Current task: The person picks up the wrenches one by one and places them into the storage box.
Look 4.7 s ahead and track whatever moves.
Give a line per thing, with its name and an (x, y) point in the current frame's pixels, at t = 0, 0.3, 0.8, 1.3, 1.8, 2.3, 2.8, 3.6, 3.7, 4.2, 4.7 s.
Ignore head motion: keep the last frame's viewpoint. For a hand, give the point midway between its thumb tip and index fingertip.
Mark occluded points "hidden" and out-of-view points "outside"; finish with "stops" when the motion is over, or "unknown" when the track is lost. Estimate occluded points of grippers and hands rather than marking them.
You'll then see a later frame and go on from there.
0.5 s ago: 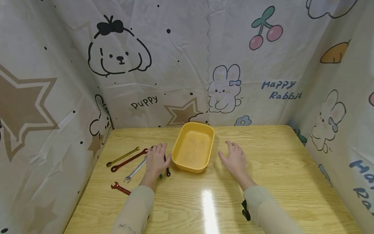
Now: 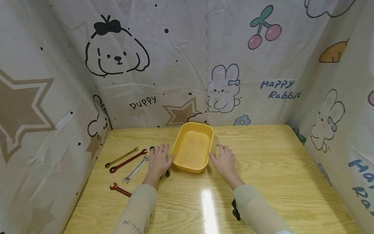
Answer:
left hand: (172, 149) (173, 148) (175, 147) (175, 146) (174, 147) (175, 148) (176, 150) (176, 154) (176, 154) (177, 157) (178, 159)

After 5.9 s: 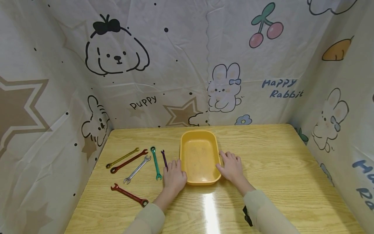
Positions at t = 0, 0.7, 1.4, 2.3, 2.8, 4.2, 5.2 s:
yellow plastic storage box: (200, 157) (201, 160) (202, 163) (203, 167) stops
left hand: (181, 164) (183, 167) (183, 171) (184, 175) stops
right hand: (217, 156) (218, 159) (219, 162) (220, 166) (221, 167) (218, 159) (218, 159)

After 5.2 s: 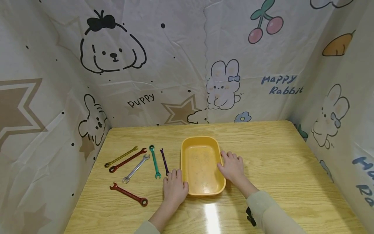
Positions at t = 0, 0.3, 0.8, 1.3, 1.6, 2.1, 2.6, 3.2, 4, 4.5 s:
left hand: (183, 174) (184, 173) (179, 173) (171, 176) (166, 179) (159, 186) (151, 189) (145, 190) (141, 194) (139, 197)

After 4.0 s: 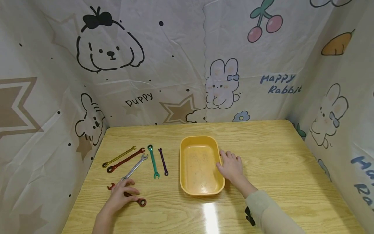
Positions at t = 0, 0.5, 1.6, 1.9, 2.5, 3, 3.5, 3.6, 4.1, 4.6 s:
left hand: (140, 194) (137, 197) (138, 196) (138, 196) (138, 196) (139, 193) (141, 190) (141, 189) (142, 186) (144, 185)

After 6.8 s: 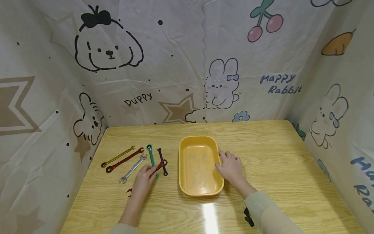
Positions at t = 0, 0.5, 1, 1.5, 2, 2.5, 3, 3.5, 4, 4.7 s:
red combination wrench: (147, 177) (156, 172) (162, 169) (168, 166) (173, 163) (179, 160) (185, 158) (190, 156) (193, 157) (195, 158)
left hand: (159, 168) (168, 162) (173, 159) (179, 157) (184, 154) (190, 151) (195, 150) (199, 149) (202, 150) (203, 150)

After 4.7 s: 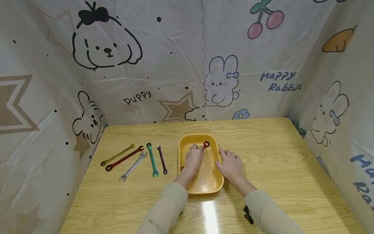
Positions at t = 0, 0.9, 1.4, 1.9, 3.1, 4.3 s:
red combination wrench: (195, 157) (197, 162) stops
left hand: (202, 149) (202, 154) (202, 157) (202, 157) (202, 157) (203, 153)

